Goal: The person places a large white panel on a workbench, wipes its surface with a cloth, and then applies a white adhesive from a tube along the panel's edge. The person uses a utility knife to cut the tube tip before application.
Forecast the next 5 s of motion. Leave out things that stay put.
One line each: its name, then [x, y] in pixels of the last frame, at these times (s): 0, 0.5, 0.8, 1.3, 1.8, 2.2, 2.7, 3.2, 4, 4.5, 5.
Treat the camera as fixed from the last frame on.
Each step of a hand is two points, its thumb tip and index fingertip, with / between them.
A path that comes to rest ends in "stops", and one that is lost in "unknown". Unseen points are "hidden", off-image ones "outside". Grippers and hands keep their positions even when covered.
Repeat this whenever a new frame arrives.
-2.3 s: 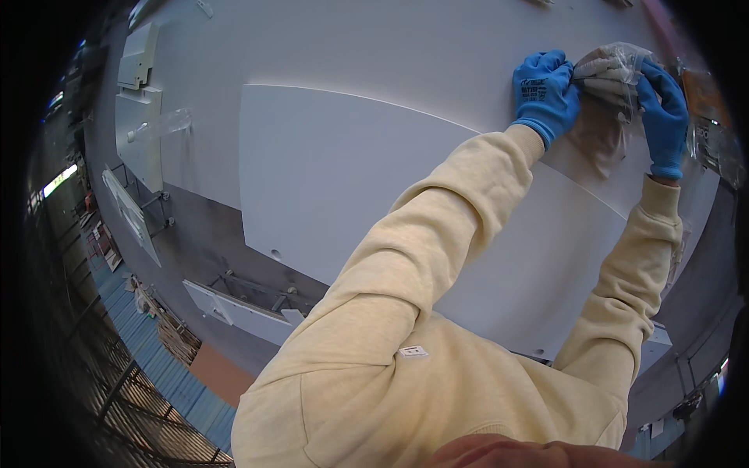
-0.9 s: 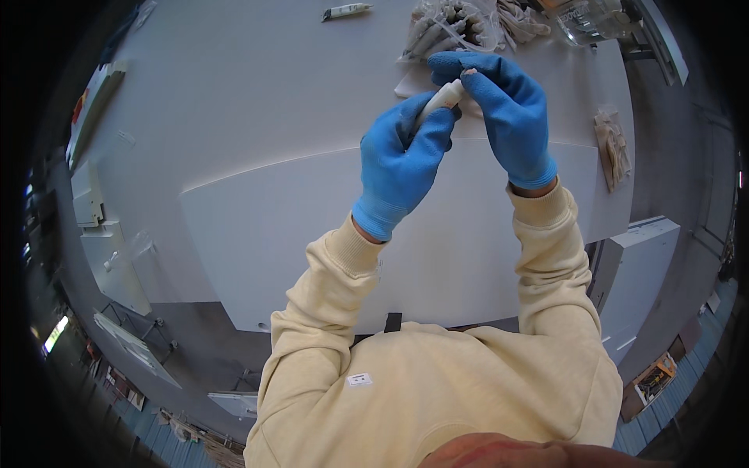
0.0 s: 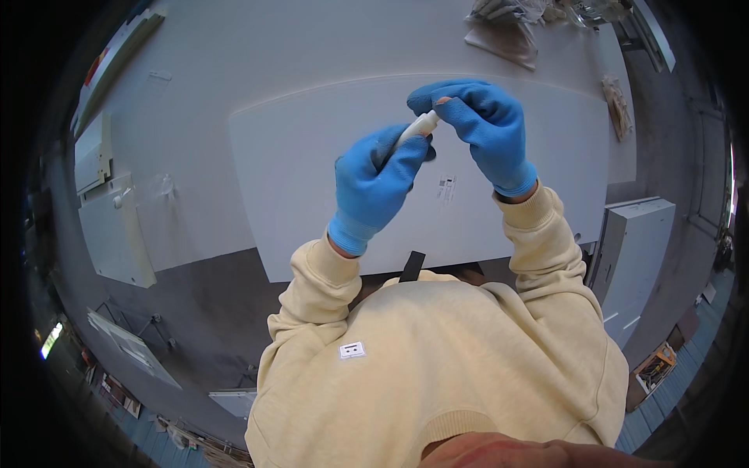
white adhesive tube: [415, 130] [318, 175] [274, 146] [229, 131] [215, 122] [222, 119] [218, 122] [220, 122] [263, 119] [356, 144] [508, 227]
small white tube cap: [435, 113] hidden hidden hidden hidden hidden hidden hidden [348, 31] [348, 31] hidden
left hand: [418, 140]/[421, 129] [309, 184]/[330, 180] [268, 154]/[282, 142] [222, 135]/[221, 117] [201, 129]/[214, 110] [205, 125]/[220, 107] [206, 126]/[218, 112] [209, 126]/[219, 112] [261, 115]/[275, 102] [357, 140]/[368, 125] [494, 203]/[505, 183]
right hand: [447, 105]/[430, 99] [421, 62]/[409, 54] [330, 89]/[319, 83] [256, 113]/[254, 108] [301, 74]/[300, 67] [296, 83]/[295, 74] [297, 83]/[295, 76] [292, 81]/[293, 79] [375, 43]/[374, 46] [393, 144]/[388, 137] [529, 238]/[526, 227]

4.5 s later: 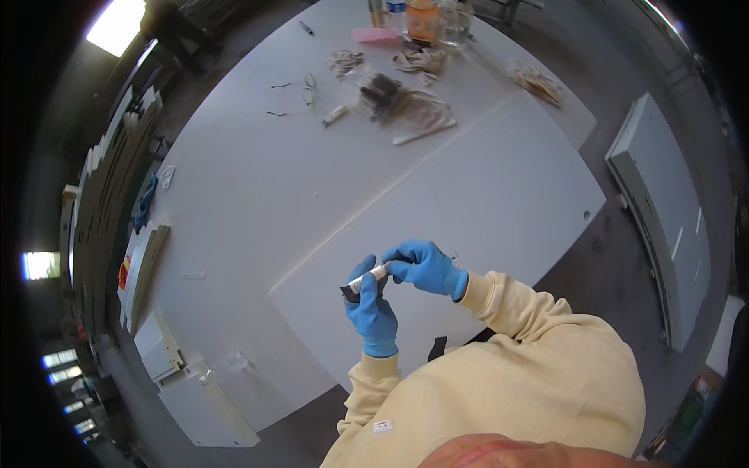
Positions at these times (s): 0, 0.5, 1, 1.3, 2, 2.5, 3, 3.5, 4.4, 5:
white adhesive tube: [365, 280] [507, 267] [610, 209] [639, 188] [624, 80] [574, 25] outside outside outside outside
left hand: [364, 277]/[366, 262] [483, 259]/[483, 238] [634, 237]/[629, 233] [637, 192]/[631, 194] [627, 79]/[623, 82] [576, 24]/[574, 27] outside outside outside outside
right hand: [389, 266]/[384, 262] [531, 260]/[522, 255] [636, 232]/[631, 228] [648, 188]/[646, 188] [639, 115]/[636, 116] [559, 13]/[555, 13] outside outside/[361, 0] outside outside

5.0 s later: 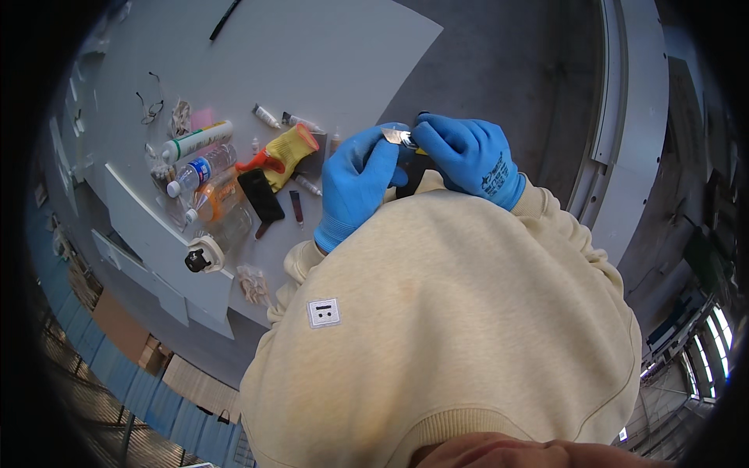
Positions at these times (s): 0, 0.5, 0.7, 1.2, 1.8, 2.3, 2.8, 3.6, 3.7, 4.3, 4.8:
white adhesive tube: [391, 137] [399, 130] [403, 127] [413, 120] [388, 103] [400, 82] [403, 83] [268, 212] [256, 249] [330, 363] [357, 410]
yellow utility knife: [417, 145] [432, 148] [441, 140] [506, 82] [455, 111] [459, 122] [458, 128] [330, 34] [318, 41] [317, 117] [317, 117]
left hand: [391, 142]/[398, 131] [408, 142]/[418, 134] [421, 138]/[429, 133] [413, 126]/[422, 114] [375, 79]/[367, 40] [400, 70]/[396, 31] [407, 73]/[401, 34] [264, 204]/[241, 181] [254, 241]/[225, 223] [320, 366]/[303, 355] [353, 415]/[343, 410]
right hand: [423, 146]/[414, 134] [437, 149]/[420, 133] [453, 131]/[436, 115] [512, 91]/[506, 63] [430, 141]/[429, 92] [428, 141]/[439, 53] [429, 144]/[440, 58] [330, 51]/[328, 28] [318, 53]/[319, 30] [312, 259]/[286, 261] [356, 398]/[353, 396]

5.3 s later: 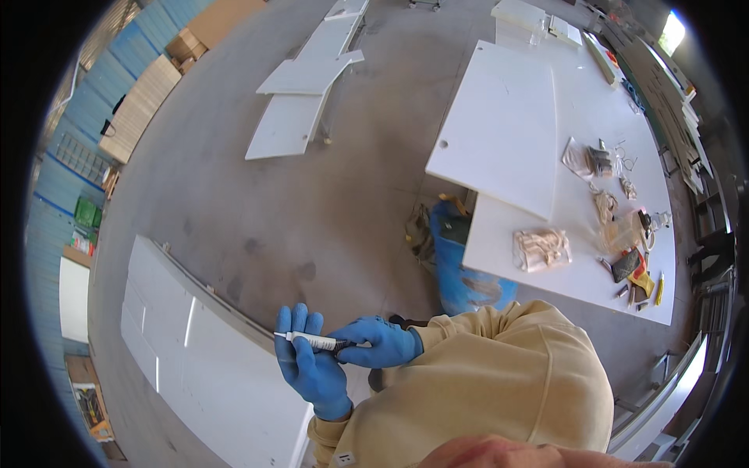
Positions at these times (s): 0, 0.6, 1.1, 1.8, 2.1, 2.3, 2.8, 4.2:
white adhesive tube: [316, 343] [301, 103] [362, 28] [448, 10] [506, 35] [532, 54] [549, 75] [546, 75]
left hand: [296, 341]/[283, 313] [288, 95]/[295, 88] [358, 26]/[365, 21] [444, 7]/[455, 5] [487, 25]/[495, 26] [510, 41]/[515, 42] [553, 68]/[556, 71] [551, 69]/[555, 72]
right hand: [343, 357]/[328, 345] [321, 111]/[307, 116] [392, 44]/[362, 37] [459, 16]/[450, 9] [506, 35]/[513, 35] [531, 54]/[537, 55] [549, 74]/[553, 77] [543, 72]/[550, 78]

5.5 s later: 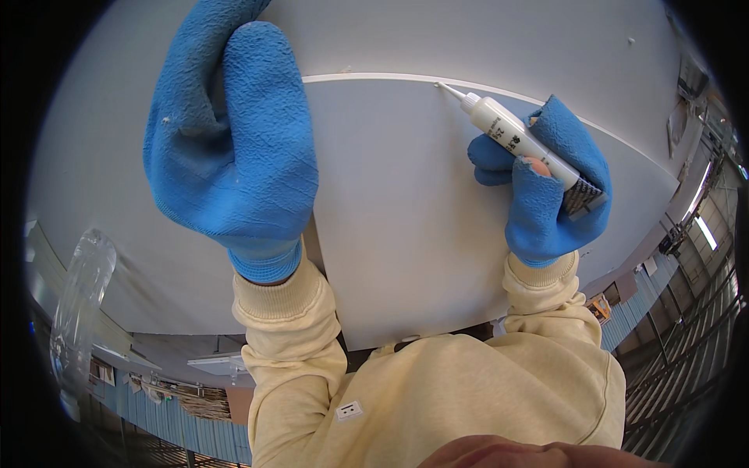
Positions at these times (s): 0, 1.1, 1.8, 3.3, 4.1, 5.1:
white adhesive tube: [523, 143] [532, 146] [533, 148] [530, 145] [525, 148] [538, 149]
left hand: [260, 37]/outside [245, 50]/outside [220, 55]/[205, 11] [227, 47]/outside [231, 49]/outside [246, 50]/outside
right hand: [513, 174]/[537, 110] [527, 169]/[548, 106] [531, 176]/[548, 109] [538, 176]/[541, 109] [526, 184]/[538, 113] [546, 171]/[547, 112]

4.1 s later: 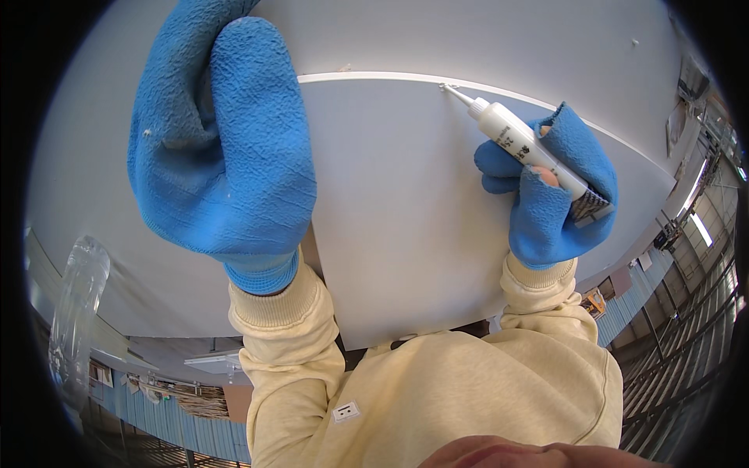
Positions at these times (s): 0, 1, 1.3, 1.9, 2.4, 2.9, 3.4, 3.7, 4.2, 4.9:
white adhesive tube: [529, 150] [541, 150] [533, 150] [533, 150] [530, 149] [541, 149] [560, 157] [551, 208] [437, 268] [508, 306]
left hand: [225, 46]/outside [241, 47]/outside [242, 39]/outside [236, 46]/outside [216, 48]/outside [241, 41]/outside [236, 33]/outside [455, 263]/[475, 112] [424, 277]/[474, 136] [527, 307]/[543, 225]
right hand: [529, 186]/[541, 114] [550, 174]/[550, 113] [542, 185]/[544, 113] [535, 186]/[544, 113] [528, 184]/[541, 114] [535, 175]/[556, 113] [522, 171]/[554, 149] [509, 231]/[575, 235] [650, 86]/[666, 74] [600, 12]/[597, 3]

